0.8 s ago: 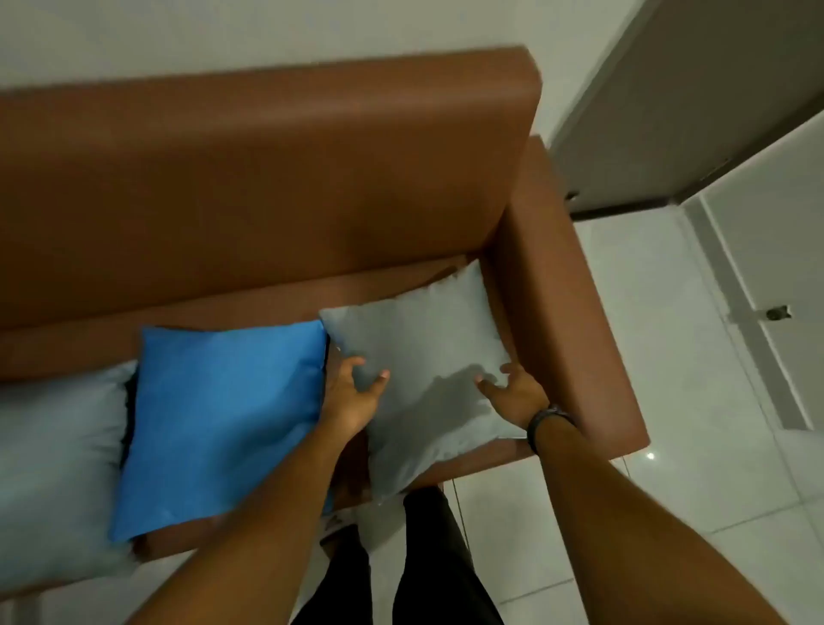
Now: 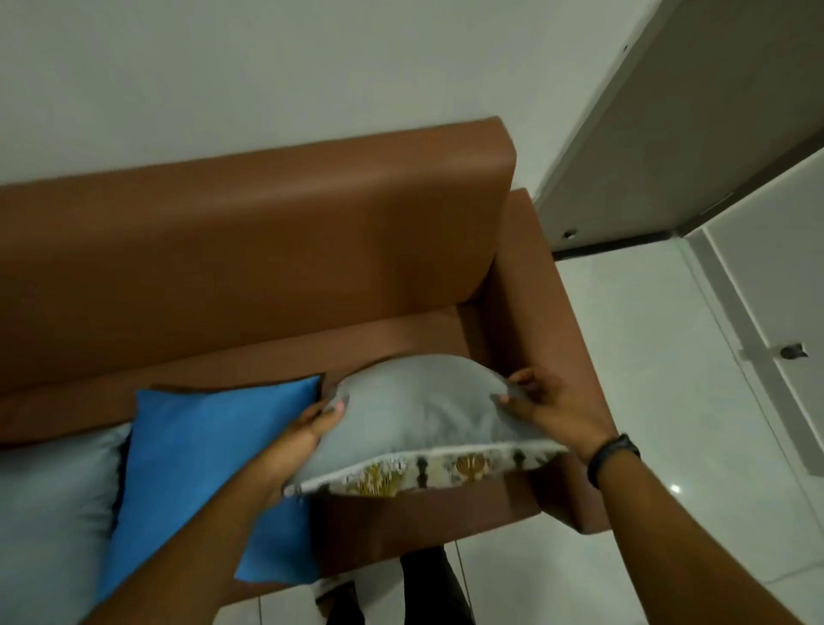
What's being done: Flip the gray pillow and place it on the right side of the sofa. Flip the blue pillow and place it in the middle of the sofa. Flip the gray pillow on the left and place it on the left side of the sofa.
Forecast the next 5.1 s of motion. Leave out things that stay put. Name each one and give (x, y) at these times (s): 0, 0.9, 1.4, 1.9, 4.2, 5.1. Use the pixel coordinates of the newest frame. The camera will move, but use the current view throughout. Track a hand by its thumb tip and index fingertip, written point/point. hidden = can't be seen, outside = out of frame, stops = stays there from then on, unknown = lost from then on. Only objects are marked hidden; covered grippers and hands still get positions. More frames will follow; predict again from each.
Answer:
floral pillow with gray back: (422, 428) (409, 304) (415, 300) (348, 313) stops
blue pillow with fan pattern: (206, 483) (206, 483) (206, 483) (230, 475) (121, 352) (121, 352)
floral pillow with gray back: (51, 528) (51, 528) (51, 528) (51, 528) (2, 544) outside
left hand: (344, 398)/(346, 407) (390, 312)/(322, 282) (400, 373)/(416, 316) (162, 511)/(125, 487) outside outside
right hand: (494, 395)/(506, 386) (442, 286)/(487, 246) (436, 368)/(448, 307) (272, 544)/(295, 503) (67, 599)/(102, 565) outside

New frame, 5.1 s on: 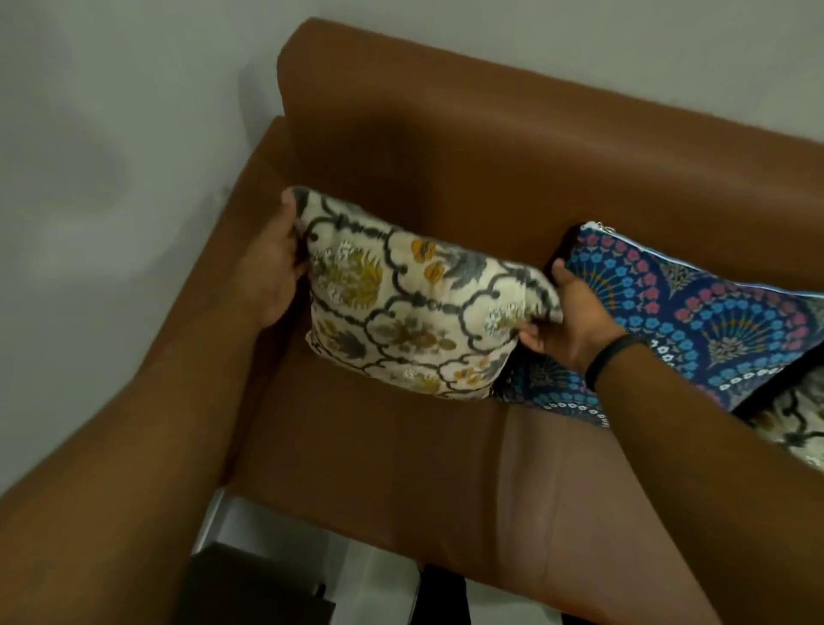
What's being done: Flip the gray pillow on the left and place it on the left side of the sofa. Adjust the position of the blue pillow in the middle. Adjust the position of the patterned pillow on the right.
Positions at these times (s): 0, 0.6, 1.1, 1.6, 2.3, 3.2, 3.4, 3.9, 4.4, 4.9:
floral pillow with gray back: (796, 419) (796, 419) (796, 419) (796, 419) (796, 419) (796, 419) (796, 419) (796, 419) (796, 419) outside
blue pillow with fan pattern: (676, 329) (676, 329) (676, 329) (676, 329) (676, 329) (666, 341) (666, 326) (659, 306) (668, 320) (683, 332)
floral pillow with gray back: (415, 303) (428, 272) (439, 276) (325, 253) (314, 249) (461, 286) (461, 286) (461, 286) (461, 286) hidden
left hand: (293, 193)/(326, 203) (398, 341)/(395, 260) (403, 338)/(372, 238) (363, 330)/(250, 311) (347, 316)/(249, 308) (612, 381)/(582, 289) (609, 374)/(554, 295) (615, 379)/(532, 329) (622, 404)/(560, 372) outside
right hand: (558, 259)/(516, 290) (442, 341)/(442, 270) (456, 338)/(519, 272) (402, 278)/(370, 187) (407, 253)/(338, 173) (688, 373)/(757, 344) (711, 352)/(795, 313) (687, 325)/(772, 242) (806, 386)/outside outside

